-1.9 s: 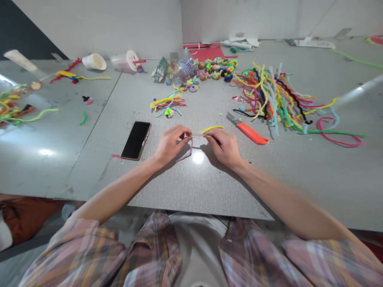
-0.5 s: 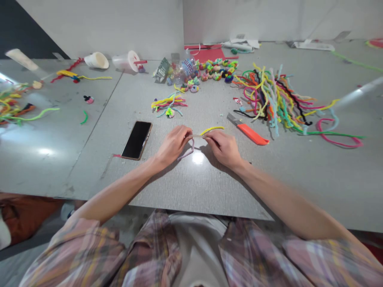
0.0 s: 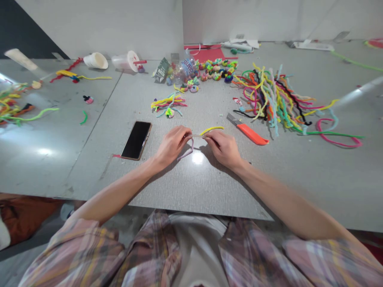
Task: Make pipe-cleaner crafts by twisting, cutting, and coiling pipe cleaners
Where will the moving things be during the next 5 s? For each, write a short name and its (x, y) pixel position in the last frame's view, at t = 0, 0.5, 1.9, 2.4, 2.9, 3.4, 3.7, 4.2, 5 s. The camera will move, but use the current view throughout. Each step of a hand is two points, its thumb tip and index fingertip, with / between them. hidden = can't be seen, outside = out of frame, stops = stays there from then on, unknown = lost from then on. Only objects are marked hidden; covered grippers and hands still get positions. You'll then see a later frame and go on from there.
lilac pipe cleaner: (193, 146) (193, 145) (196, 148) (199, 149) (201, 148) (200, 148) stops
thin wooden stick: (199, 136) (199, 136) (238, 158) (238, 170) (246, 161) (239, 159) (239, 159) (237, 156) (237, 153)
left hand: (193, 137)/(190, 138) (193, 137)/(190, 139) (198, 147)/(197, 148) (199, 150)/(199, 151) (199, 152)/(197, 154) (199, 148)/(198, 153) (199, 147)/(198, 152) (201, 150)/(194, 157) (200, 147)/(194, 155)
right hand: (206, 138)/(202, 140) (206, 138)/(202, 139) (198, 148)/(200, 152) (202, 148)/(203, 154) (203, 147)/(204, 152) (204, 150)/(201, 153) (202, 148)/(201, 151) (201, 150)/(201, 154) (200, 146)/(198, 148)

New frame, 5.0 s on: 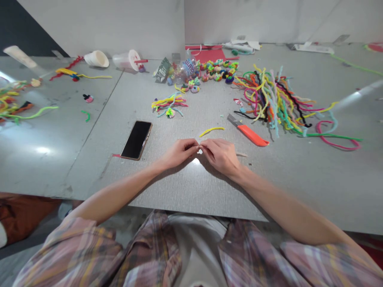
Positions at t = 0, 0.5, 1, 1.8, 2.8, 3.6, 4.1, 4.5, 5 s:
lilac pipe cleaner: (200, 146) (199, 142) (198, 142) (200, 148) (199, 149) (199, 147) (198, 142) (203, 152) (202, 159)
thin wooden stick: (238, 154) (222, 139) (221, 138) (250, 140) hidden (239, 152) (234, 138) (233, 161) (224, 172)
left hand: (201, 148)/(194, 155) (198, 143)/(199, 147) (197, 143)/(198, 148) (200, 145)/(198, 154) (198, 154)/(194, 158) (197, 146)/(194, 150) (196, 139)/(193, 148) (200, 154)/(198, 160) (200, 162)/(195, 167)
right hand: (201, 147)/(199, 149) (204, 144)/(202, 145) (203, 145)/(200, 145) (201, 153)/(199, 154) (203, 151)/(201, 154) (204, 148)/(202, 150) (202, 148)/(198, 151) (206, 148)/(202, 151) (205, 157)/(205, 161)

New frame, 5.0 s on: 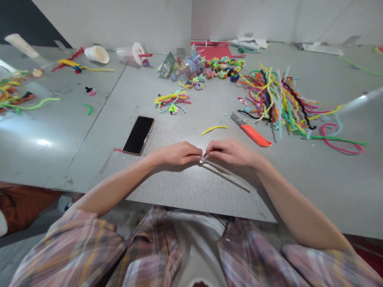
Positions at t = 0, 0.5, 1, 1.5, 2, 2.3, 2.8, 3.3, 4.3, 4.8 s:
lilac pipe cleaner: (204, 157) (200, 137) (203, 144) (203, 156) (202, 148) (201, 149) (200, 142) (201, 152) stops
thin wooden stick: (226, 171) (223, 136) (235, 145) (225, 170) (224, 157) (223, 150) (222, 138) (229, 162) (219, 169) (219, 171)
left hand: (202, 160)/(197, 165) (197, 137)/(195, 143) (201, 144)/(201, 150) (199, 155)/(199, 158) (198, 150)/(194, 151) (201, 152)/(194, 152) (199, 145)/(195, 148) (199, 154)/(198, 156) (197, 152)/(194, 155) (197, 151)/(193, 153)
right hand: (207, 155)/(207, 159) (209, 144)/(202, 142) (206, 145)/(200, 149) (206, 152)/(207, 158) (205, 149)/(205, 152) (204, 149)/(203, 152) (205, 147)/(200, 150) (201, 153)/(202, 157) stops

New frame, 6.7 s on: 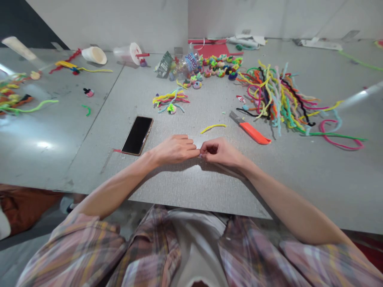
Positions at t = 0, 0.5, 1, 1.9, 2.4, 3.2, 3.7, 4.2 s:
lilac pipe cleaner: (201, 154) (201, 153) (201, 153) (199, 154) (198, 152) (199, 146) (200, 149) (197, 139)
left hand: (196, 152)/(191, 155) (197, 152)/(189, 155) (197, 152)/(190, 155) (196, 152)/(189, 155) (197, 152)/(189, 155) (197, 146)/(193, 146) (197, 149)/(193, 149) (193, 139)/(191, 140)
right hand: (202, 158)/(204, 159) (201, 157)/(202, 158) (200, 156)/(202, 157) (202, 155)/(203, 160) (202, 154)/(203, 157) (201, 149)/(204, 152) (200, 151)/(205, 153) (205, 145)/(206, 144)

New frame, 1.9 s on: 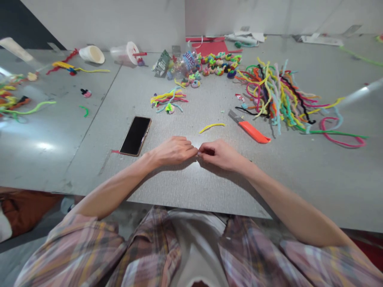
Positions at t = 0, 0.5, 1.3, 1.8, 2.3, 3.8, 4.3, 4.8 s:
lilac pipe cleaner: (198, 154) (197, 151) (198, 145) (199, 148) (195, 139) (188, 131) (190, 130) (186, 132)
thin wooden stick: hidden hidden hidden hidden (201, 140) (211, 121) (205, 110) (217, 117)
short yellow pipe cleaner: (212, 125) (212, 125) (212, 125) (212, 125) (212, 125) (214, 135) (206, 139) (204, 140)
left hand: (195, 152)/(188, 155) (195, 152)/(188, 155) (195, 146)/(192, 146) (196, 149)/(192, 149) (192, 139)/(190, 140) (189, 130)/(190, 133) (192, 129)/(193, 133) (190, 135)/(191, 132)
right hand: (200, 155)/(202, 159) (200, 154)/(202, 157) (200, 149)/(203, 152) (199, 151)/(203, 153) (204, 145)/(204, 144) (211, 138)/(205, 126) (205, 146)/(197, 138) (203, 147)/(196, 140)

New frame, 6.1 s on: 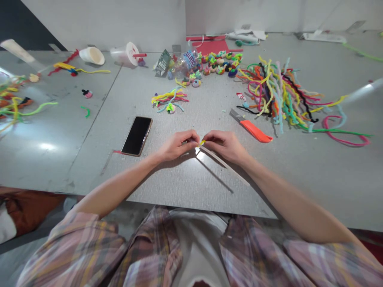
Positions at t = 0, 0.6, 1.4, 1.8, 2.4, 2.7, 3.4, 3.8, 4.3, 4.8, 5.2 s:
thin wooden stick: (223, 163) (227, 157) (232, 148) (222, 161) (223, 147) (223, 139) (226, 138) (230, 141) (222, 160) hidden hidden
left hand: (198, 144)/(197, 146) (199, 149)/(198, 152) (198, 139)/(196, 142) (196, 148)/(196, 149) (199, 146)/(198, 149) (196, 139)/(197, 142) (196, 138)/(198, 138) (194, 137)/(196, 138) (196, 150)/(198, 152) (194, 144)/(197, 146) (195, 144)/(197, 146)
right hand: (204, 143)/(204, 144) (203, 147)/(200, 151) (201, 142)/(199, 147) (204, 143)/(203, 148) (202, 145)/(202, 148) (205, 145)/(201, 145) (205, 147)/(196, 144) (202, 145)/(196, 146) (203, 147)/(203, 152) stops

